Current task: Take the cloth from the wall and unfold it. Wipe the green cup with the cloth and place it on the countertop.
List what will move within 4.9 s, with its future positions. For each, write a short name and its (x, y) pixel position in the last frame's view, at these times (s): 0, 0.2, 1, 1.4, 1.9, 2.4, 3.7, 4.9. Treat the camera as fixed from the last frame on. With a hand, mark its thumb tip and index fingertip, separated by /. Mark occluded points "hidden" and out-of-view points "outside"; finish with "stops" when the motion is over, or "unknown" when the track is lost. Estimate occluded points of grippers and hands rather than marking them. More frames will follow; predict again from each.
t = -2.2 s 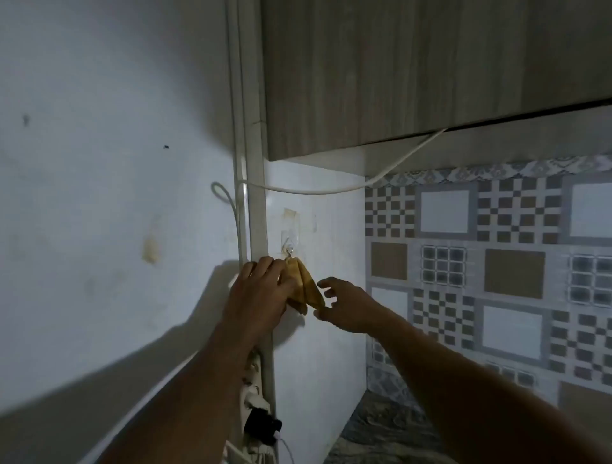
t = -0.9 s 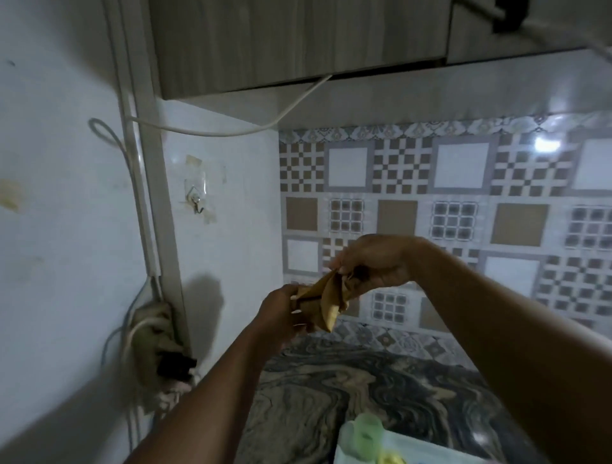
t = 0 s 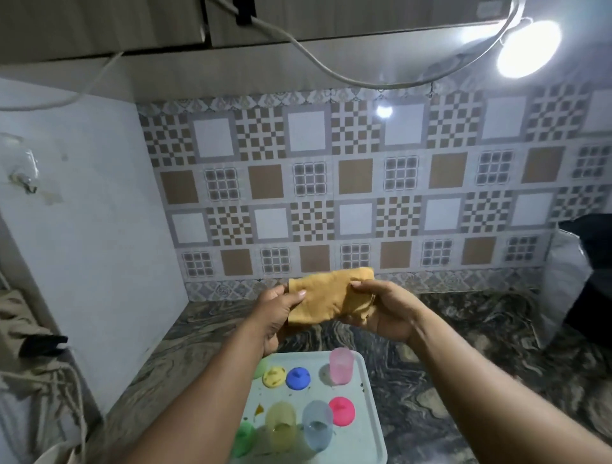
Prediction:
yellow-orange cloth: (330, 296) (327, 336) (304, 297) (298, 304) (302, 313) (307, 318) (270, 343) (278, 345)
pale green cup: (258, 367) (258, 367) (258, 367) (258, 367) (258, 367) (258, 367) (275, 348) (289, 332)
left hand: (305, 296)/(309, 290) (304, 328)/(307, 326) (296, 287)/(303, 295) (290, 281)/(299, 297) (291, 301)/(294, 301) (293, 315)/(290, 321) (267, 327)/(265, 334) (276, 307)/(279, 313)
right hand: (346, 292)/(338, 291) (350, 339)/(350, 333) (312, 295)/(313, 271) (313, 285)/(311, 275) (319, 299)/(321, 315) (300, 307)/(296, 307) (282, 320)/(263, 330) (291, 311)/(275, 325)

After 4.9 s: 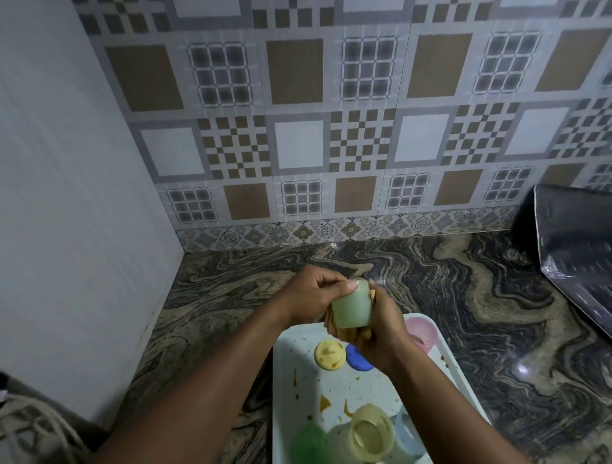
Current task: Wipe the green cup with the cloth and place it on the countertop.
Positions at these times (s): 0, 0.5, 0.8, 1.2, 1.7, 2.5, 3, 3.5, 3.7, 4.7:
yellow-orange cloth: (352, 331) (351, 322) (351, 329) (357, 329) (365, 302) (370, 307) (369, 319) hidden hidden hidden
pale green cup: (351, 304) (351, 298) (348, 301) (349, 304) (349, 320) (348, 297) (354, 298) (357, 295) (365, 301) (341, 295)
left hand: (352, 283)/(355, 290) (358, 284)/(357, 285) (346, 283)/(353, 285) (344, 287)/(349, 286) (357, 334)/(348, 292) (354, 316)/(352, 277) (360, 320)/(363, 280) (366, 316)/(350, 269) (365, 321)/(360, 272) (350, 308)/(335, 262)
right hand: (366, 282)/(339, 302) (370, 268)/(350, 284) (363, 282)/(340, 298) (361, 294)/(337, 298) (369, 302)/(346, 300) (377, 282)/(355, 285) (375, 281)/(355, 281) (378, 276)/(357, 275) (378, 278)/(359, 277) (362, 270)/(341, 273)

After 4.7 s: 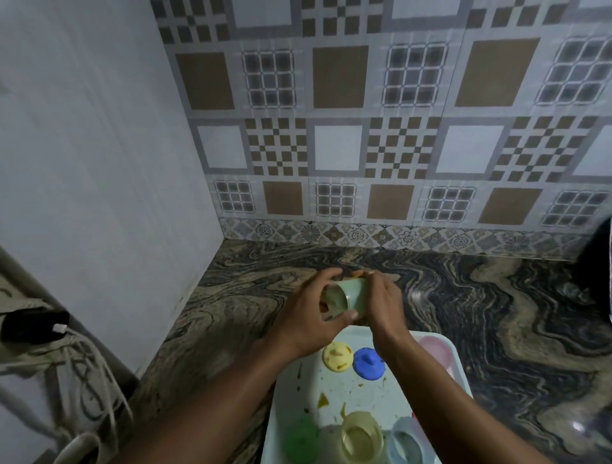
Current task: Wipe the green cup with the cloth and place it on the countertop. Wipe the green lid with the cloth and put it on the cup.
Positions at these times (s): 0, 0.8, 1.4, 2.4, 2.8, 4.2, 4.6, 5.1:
yellow-orange cloth: hidden (397, 321) (410, 342) (361, 339) (329, 331) (342, 312) (340, 304) (340, 314)
pale green cup: (346, 298) (317, 303) (305, 300) stops
green lid: (301, 439) (301, 439) (301, 439) (319, 360) (306, 281) (337, 293) (342, 284) (341, 296)
left hand: (354, 313)/(345, 266) (317, 311)/(320, 279) (310, 338)/(309, 310) (313, 357)/(316, 345) (300, 282)/(298, 272) (341, 259)/(331, 287) (337, 244)/(332, 274) (328, 257)/(331, 284)
right hand: (374, 278)/(352, 277) (403, 316)/(390, 311) (418, 343)/(401, 325) (364, 353)/(339, 328) (334, 332)/(316, 329) (341, 266)/(342, 278) (355, 266)/(348, 275) (354, 275)/(346, 290)

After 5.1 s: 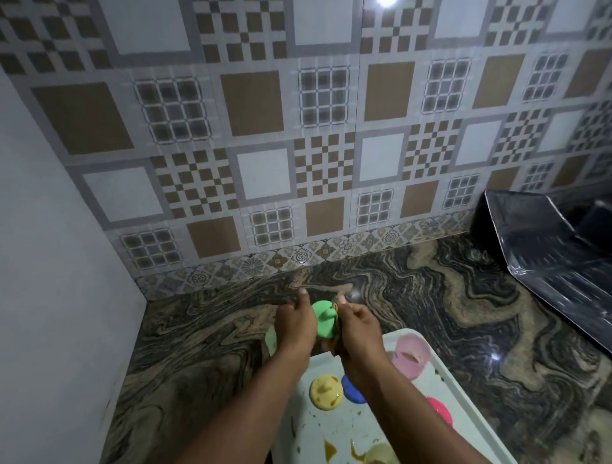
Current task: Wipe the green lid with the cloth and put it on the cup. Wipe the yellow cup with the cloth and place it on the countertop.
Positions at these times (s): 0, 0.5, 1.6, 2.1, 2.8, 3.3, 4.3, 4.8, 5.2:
yellow-orange cloth: (332, 340) hidden hidden (334, 300) (345, 307) (338, 322) (407, 328) (412, 346) (393, 324)
green lid: (324, 319) (332, 310) (319, 287) (317, 297) (294, 295) (288, 324) stops
translucent yellow cup: (381, 455) (381, 455) (381, 455) (381, 455) (381, 455) (381, 455) (381, 455) (387, 430) (377, 336)
left hand: (302, 282)/(311, 309) (320, 268)/(326, 289) (288, 263)/(308, 289) (285, 269)/(303, 293) (298, 291)/(294, 285) (292, 318)/(287, 313) (383, 392)/(369, 375) (392, 447)/(372, 441) (376, 323)/(380, 335)
right hand: (336, 294)/(330, 311) (339, 284)/(340, 298) (330, 273)/(325, 288) (338, 283)/(323, 294) (359, 272)/(329, 289) (340, 303)/(335, 315) (410, 316)/(406, 318) (415, 333)/(412, 336) (386, 324)/(385, 307)

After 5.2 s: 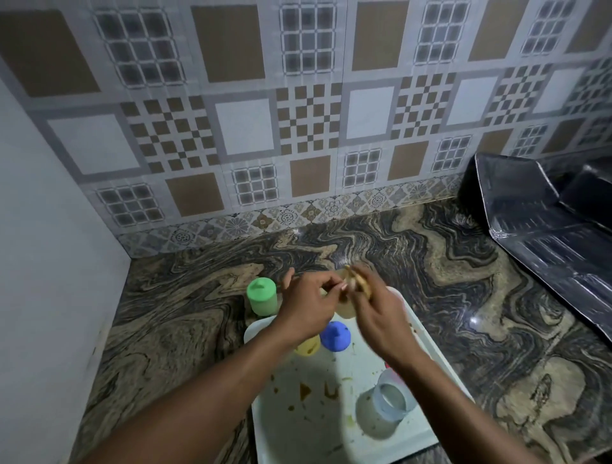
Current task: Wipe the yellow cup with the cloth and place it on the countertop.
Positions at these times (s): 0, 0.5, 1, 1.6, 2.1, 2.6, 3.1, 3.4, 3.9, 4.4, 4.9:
yellow-orange cloth: (358, 283) (357, 325) (354, 319) (358, 303) (362, 292) hidden hidden hidden hidden (358, 288) (363, 287)
translucent yellow cup: (345, 297) (348, 307) (344, 299) (344, 289) (342, 270) (341, 281) (337, 271) (337, 271) (335, 269) (323, 271) (298, 280)
left hand: (342, 283)/(345, 294) (349, 276)/(351, 288) (348, 274)/(349, 280) (353, 274)/(352, 278) (341, 263)/(344, 258) (346, 299)/(357, 255) (352, 289)/(345, 240) (346, 295)/(343, 243) (348, 287)/(345, 248) (334, 290)/(338, 254) (301, 297)/(307, 264)
right hand: (350, 282)/(352, 267) (358, 279)/(329, 297) (360, 276)/(334, 287) (367, 269)/(342, 280) (364, 268)/(340, 273) (356, 267)/(338, 265) (360, 261)/(343, 257) (361, 256)/(343, 257) (362, 256)/(344, 256) (365, 272)/(348, 277) (370, 251)/(349, 275)

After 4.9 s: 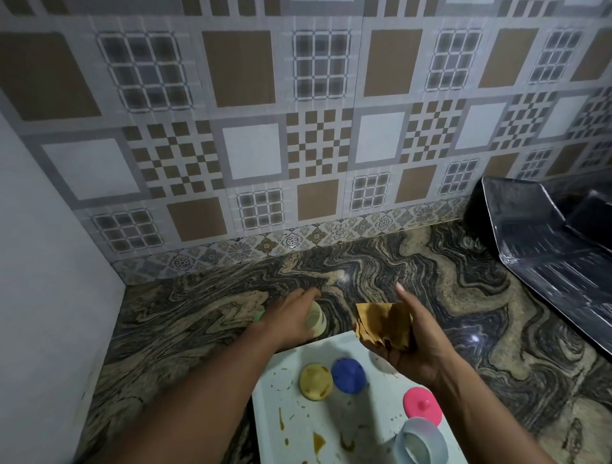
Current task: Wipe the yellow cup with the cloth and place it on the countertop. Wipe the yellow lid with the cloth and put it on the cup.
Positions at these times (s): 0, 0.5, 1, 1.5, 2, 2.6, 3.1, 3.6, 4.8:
yellow-orange cloth: (383, 325) (384, 339) (358, 367) (350, 363) (343, 359) (337, 359) (352, 367) (351, 369) (354, 333)
translucent yellow cup: (315, 319) (308, 317) (301, 322) (301, 322) (301, 322) (301, 322) hidden hidden hidden
yellow lid: (316, 381) (316, 381) (319, 385) (316, 386) (322, 352) (332, 334) (339, 349) (336, 346) (345, 312)
left hand: (312, 332)/(319, 294) (316, 327)/(317, 293) (320, 380)/(317, 362) (321, 374)/(314, 366) (322, 345)/(321, 340) (333, 334)/(326, 333) (336, 327)/(325, 338) (329, 302)/(327, 335) (330, 257)/(336, 297)
right hand: (391, 287)/(366, 311) (389, 334)/(377, 332) (369, 366)/(346, 371) (359, 365)/(339, 367) (351, 366)/(329, 344) (350, 319)/(331, 328) (337, 321)/(341, 324) (344, 326)/(344, 330) (348, 284)/(345, 293)

